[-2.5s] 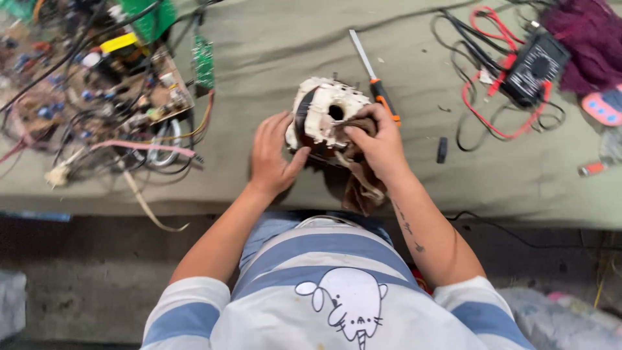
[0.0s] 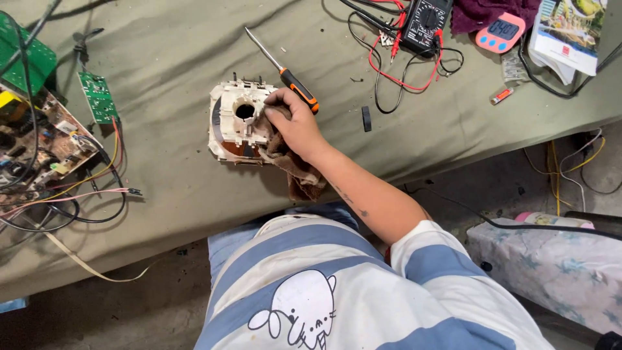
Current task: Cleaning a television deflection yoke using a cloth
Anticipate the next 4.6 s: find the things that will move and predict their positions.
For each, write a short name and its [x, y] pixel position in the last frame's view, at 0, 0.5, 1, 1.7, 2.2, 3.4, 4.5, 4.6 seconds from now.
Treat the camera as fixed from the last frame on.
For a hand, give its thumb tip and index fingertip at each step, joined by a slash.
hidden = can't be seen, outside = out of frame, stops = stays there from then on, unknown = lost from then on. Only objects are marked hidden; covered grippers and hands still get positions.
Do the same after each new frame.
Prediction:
brown patterned cloth: [292, 161] [292, 162] [290, 159] [300, 163] [304, 160] [305, 164] stops
right hand: [269, 114]/[268, 104] [271, 112]/[273, 103] [273, 115]/[276, 108] [269, 106]/[269, 100] [266, 104]/[270, 92] [263, 100]/[271, 96] [266, 104]/[273, 101] [262, 98]/[271, 95]

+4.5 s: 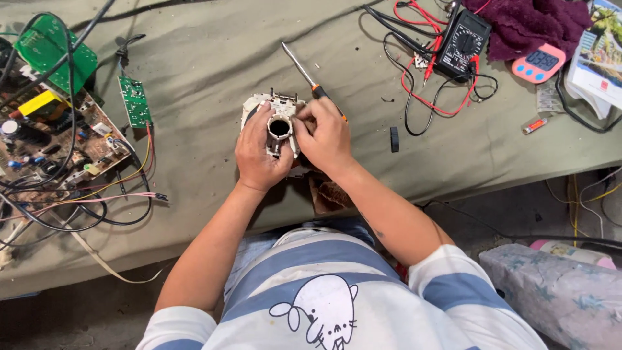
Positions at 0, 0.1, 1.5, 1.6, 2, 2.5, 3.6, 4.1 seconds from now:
brown patterned cloth: [325, 185] [327, 182] [326, 184] [325, 185] [365, 161] [327, 185] [333, 175] [357, 168]
left hand: [285, 139]/[274, 111] [286, 138]/[275, 111] [285, 140]/[274, 112] [286, 141]/[274, 112] [290, 136]/[274, 105] [297, 125]/[285, 110] [299, 126]/[276, 115] [282, 133]/[271, 113]
right hand: [293, 118]/[301, 116] [290, 112]/[299, 110] [294, 114]/[302, 112] [302, 127]/[308, 125] [389, 121]/[394, 113] [306, 136]/[300, 120] [329, 169]/[338, 135] [380, 144]/[399, 127]

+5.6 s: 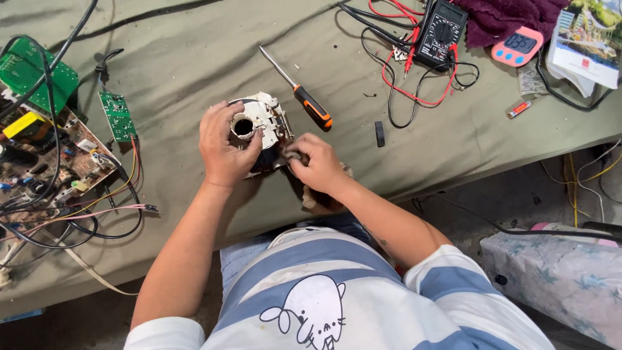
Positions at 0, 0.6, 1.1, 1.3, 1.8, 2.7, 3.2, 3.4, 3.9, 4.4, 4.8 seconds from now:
white and copper deflection yoke: [255, 133] [255, 135] [256, 139] [256, 142] [273, 162] [271, 165] [277, 165] stops
brown patterned cloth: [313, 180] [316, 188] [325, 172] [344, 171] [339, 155] [327, 181] [328, 181] [330, 186] [329, 186] stops
left hand: [260, 128]/[243, 110] [262, 129]/[244, 112] [264, 128]/[245, 117] [259, 133]/[246, 121] [262, 160]/[253, 151] [279, 172]/[269, 164] [281, 170]/[273, 161] [284, 168]/[274, 160] stops
right hand: [292, 151]/[287, 142] [297, 157]/[289, 150] [323, 137]/[327, 134] [343, 134]/[347, 127] [348, 108]/[353, 99] [310, 131]/[303, 126] [306, 134]/[302, 122] [309, 150]/[304, 126] [314, 146]/[312, 120] [312, 139]/[311, 120] [311, 137]/[311, 121]

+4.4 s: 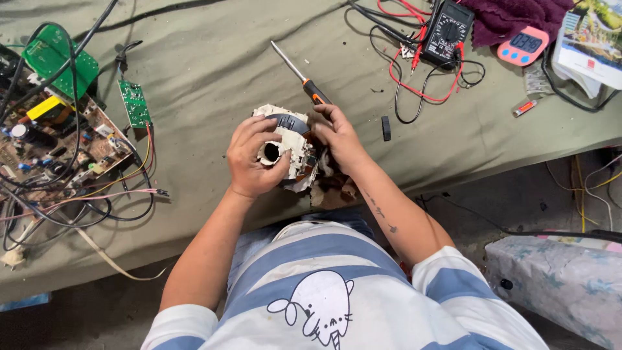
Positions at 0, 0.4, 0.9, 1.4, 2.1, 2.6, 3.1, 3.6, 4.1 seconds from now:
white and copper deflection yoke: [283, 147] [284, 149] [284, 148] [284, 148] [284, 161] [269, 155] [274, 159] [280, 166] [280, 162]
brown patterned cloth: [331, 171] [328, 175] [333, 173] [326, 165] [326, 168] [348, 141] [318, 145] [318, 141] [326, 153]
left hand: [289, 149]/[280, 141] [291, 152]/[283, 143] [290, 151]/[281, 142] [289, 157]/[269, 136] [287, 176]/[268, 160] [274, 178]/[264, 168] [294, 188]/[290, 178] [302, 197]/[301, 183] [300, 196]/[299, 185]
right hand: [316, 126]/[316, 107] [316, 125]/[316, 109] [316, 140]/[317, 110] [324, 126]/[321, 115] [328, 137]/[324, 124] [352, 103]/[352, 107] [306, 121]/[304, 106] [297, 124]/[302, 112] [306, 130]/[308, 108]

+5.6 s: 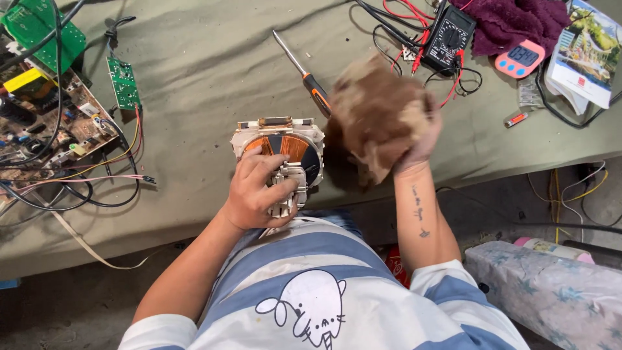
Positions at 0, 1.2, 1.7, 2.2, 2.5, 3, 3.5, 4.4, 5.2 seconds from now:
white and copper deflection yoke: [279, 160] [275, 164] [272, 165] [274, 168] [277, 170] [282, 124] [267, 132] [276, 135] [297, 140]
brown patterned cloth: [379, 117] [318, 118] [309, 119] [310, 119] [315, 132] [334, 126] [315, 132] [338, 122] [404, 106]
left hand: [296, 198]/[296, 185] [302, 209]/[302, 184] [299, 207]/[298, 186] [298, 211]/[295, 191] [298, 207]/[298, 190] [275, 175]/[236, 140] [255, 159]/[227, 138] [250, 148]/[237, 133] [283, 165]/[275, 150]
right hand: [385, 94]/[369, 103] [313, 138]/[308, 131] [307, 129]/[305, 136] [303, 138]/[301, 137] [301, 137]/[300, 146] [316, 135]/[314, 142] [294, 150]/[322, 166] [338, 114]/[328, 113] [386, 105]/[355, 130]

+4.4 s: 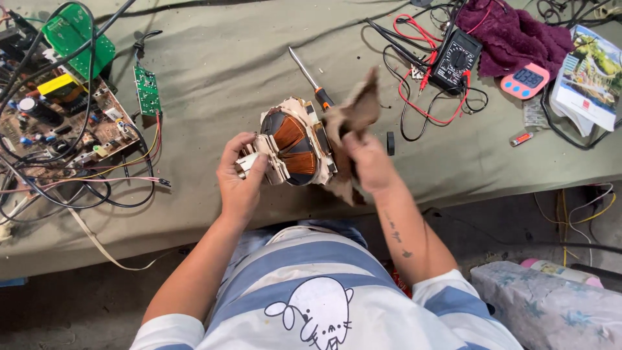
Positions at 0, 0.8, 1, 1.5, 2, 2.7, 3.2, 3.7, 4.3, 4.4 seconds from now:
white and copper deflection yoke: [291, 144] [311, 149] [316, 156] [317, 162] [316, 164] [282, 157] [283, 158] [284, 159] [266, 147] [269, 148]
brown patterned cloth: [350, 134] [415, 120] [384, 124] [354, 121] [355, 131] [343, 135] [339, 136] [340, 138] [360, 133] [353, 132]
left hand: [265, 155]/[254, 141] [297, 172]/[289, 157] [306, 178]/[298, 164] [318, 189]/[312, 179] [316, 189]/[309, 177] [297, 190]/[261, 160] [299, 190]/[288, 173] [297, 187]/[289, 173] [272, 169]/[262, 156] [277, 169]/[268, 158]
right hand: [350, 126]/[340, 125] [396, 119]/[366, 141] [407, 102]/[381, 109] [343, 136]/[342, 141] [344, 153]/[341, 145] [330, 150]/[329, 139] [326, 143]/[325, 129] [329, 140]/[326, 125] [352, 127]/[376, 113] [350, 126]/[370, 108]

